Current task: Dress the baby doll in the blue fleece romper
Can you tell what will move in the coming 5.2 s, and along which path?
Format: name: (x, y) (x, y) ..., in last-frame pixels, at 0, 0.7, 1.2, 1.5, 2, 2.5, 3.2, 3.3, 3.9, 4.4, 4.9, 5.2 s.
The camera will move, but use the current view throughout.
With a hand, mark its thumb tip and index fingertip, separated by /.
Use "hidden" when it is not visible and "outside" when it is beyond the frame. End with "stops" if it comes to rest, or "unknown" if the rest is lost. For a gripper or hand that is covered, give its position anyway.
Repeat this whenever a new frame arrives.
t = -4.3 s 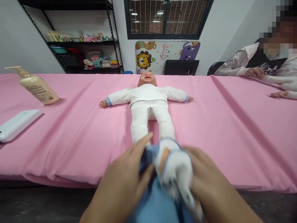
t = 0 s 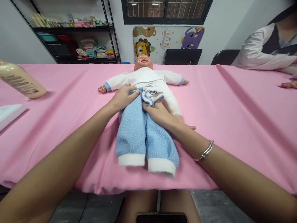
blue fleece romper: (146, 126) (143, 120) (148, 120) (146, 116) (149, 112) (152, 101) (145, 111) (146, 111) (152, 104) (154, 119) (151, 116) (150, 112)
baby doll: (148, 84) (148, 84) (146, 87) stops
left hand: (142, 91)/(140, 97) (141, 94)/(144, 91) (145, 94)/(146, 88) (143, 91)/(142, 84) (141, 77)/(146, 81) (146, 92)/(146, 76) (141, 92)/(134, 96) (143, 90)/(138, 96) (134, 96)/(140, 91) (158, 107)/(156, 69) (148, 92)/(152, 78) (142, 91)/(148, 83)
right hand: (141, 104)/(138, 97) (144, 109)/(141, 100) (139, 111)/(143, 92) (148, 112)/(142, 98) (149, 109)/(145, 94) (153, 99)/(149, 93) (148, 101)/(149, 93) (148, 101)/(149, 93) (168, 85)/(172, 86) (151, 99)/(155, 102) (152, 100)/(154, 91) (153, 99)/(154, 91)

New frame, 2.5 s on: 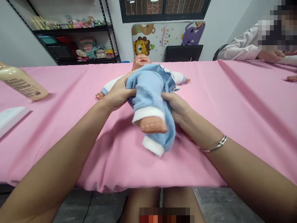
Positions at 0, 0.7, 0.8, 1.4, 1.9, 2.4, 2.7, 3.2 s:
blue fleece romper: (152, 99) (146, 109) (147, 109) (152, 102) (155, 118) (152, 114) (151, 110) (148, 113)
left hand: (146, 90)/(146, 74) (141, 91)/(135, 95) (143, 88)/(138, 95) (134, 94)/(141, 89) (159, 106)/(156, 66) (148, 90)/(152, 75) (142, 89)/(147, 81) (142, 93)/(152, 79)
right hand: (153, 97)/(149, 91) (148, 99)/(149, 91) (149, 99)/(149, 91) (168, 82)/(172, 83) (151, 97)/(155, 101) (153, 98)/(155, 89) (153, 97)/(154, 89) (161, 93)/(157, 91)

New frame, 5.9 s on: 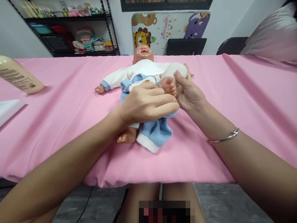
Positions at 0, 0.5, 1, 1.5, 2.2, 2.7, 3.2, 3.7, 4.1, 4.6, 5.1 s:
blue fleece romper: (149, 123) (150, 117) (148, 112) (151, 110) (151, 111) (148, 108) (149, 106) (146, 108) (151, 102) (152, 105) (153, 106)
baby doll: hidden (145, 78) (146, 78) (147, 77) (148, 79) (149, 85) (149, 85) (149, 89) (151, 85) (153, 88) (154, 90)
left hand: (170, 102)/(170, 110) (158, 99)/(160, 99) (154, 82)/(154, 82) (164, 96)/(159, 87) (157, 90)/(158, 85) (151, 82)/(141, 70) (141, 88)/(139, 85) (136, 86)/(132, 87) (134, 80)/(136, 84) (131, 74)/(136, 84) (137, 80)/(131, 76)

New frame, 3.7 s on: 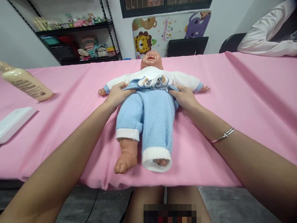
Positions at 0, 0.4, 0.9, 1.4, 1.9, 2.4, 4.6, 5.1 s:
blue fleece romper: (148, 110) (152, 104) (153, 107) (155, 108) (154, 110) (158, 120) (150, 101) (153, 101)
baby doll: (150, 92) (152, 88) (154, 91) (155, 92) (154, 92) (156, 102) (149, 93) (151, 92)
left hand: (137, 89)/(133, 90) (135, 84)/(137, 87) (132, 78)/(137, 88) (138, 84)/(133, 80) (138, 78)/(142, 81) (137, 79)/(143, 87) (167, 156)/(179, 155) (170, 153)/(205, 162)
right hand: (167, 91)/(170, 93) (171, 84)/(170, 83) (167, 83)/(164, 84) (173, 80)/(178, 81) (170, 82)/(167, 81) unknown

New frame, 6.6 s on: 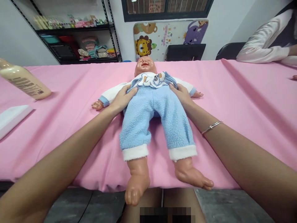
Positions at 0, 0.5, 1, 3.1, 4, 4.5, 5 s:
blue fleece romper: (155, 108) (155, 111) (156, 111) (153, 107) (158, 115) (155, 117) (153, 120)
baby doll: (151, 96) (152, 97) (153, 98) (151, 89) (155, 101) (154, 103) (152, 104)
left hand: (139, 85)/(139, 83) (140, 88)/(138, 88) (140, 87)/(138, 90) (131, 88)/(131, 90) (130, 89)/(129, 87) unknown
right hand: (166, 83)/(168, 88) (165, 81)/(170, 89) (168, 91)/(170, 89) (170, 75)/(169, 83) (158, 68)/(159, 52) unknown

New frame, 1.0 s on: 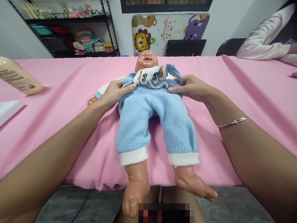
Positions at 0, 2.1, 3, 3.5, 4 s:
blue fleece romper: (155, 108) (152, 104) (156, 112) (154, 115) (152, 118)
baby doll: (152, 95) (150, 86) (154, 98) (152, 100) (151, 102)
left hand: (139, 83)/(136, 86) (129, 84)/(129, 86) (128, 85)/(126, 84) unknown
right hand: (168, 87)/(169, 86) (170, 71)/(169, 79) (157, 63)/(159, 46) unknown

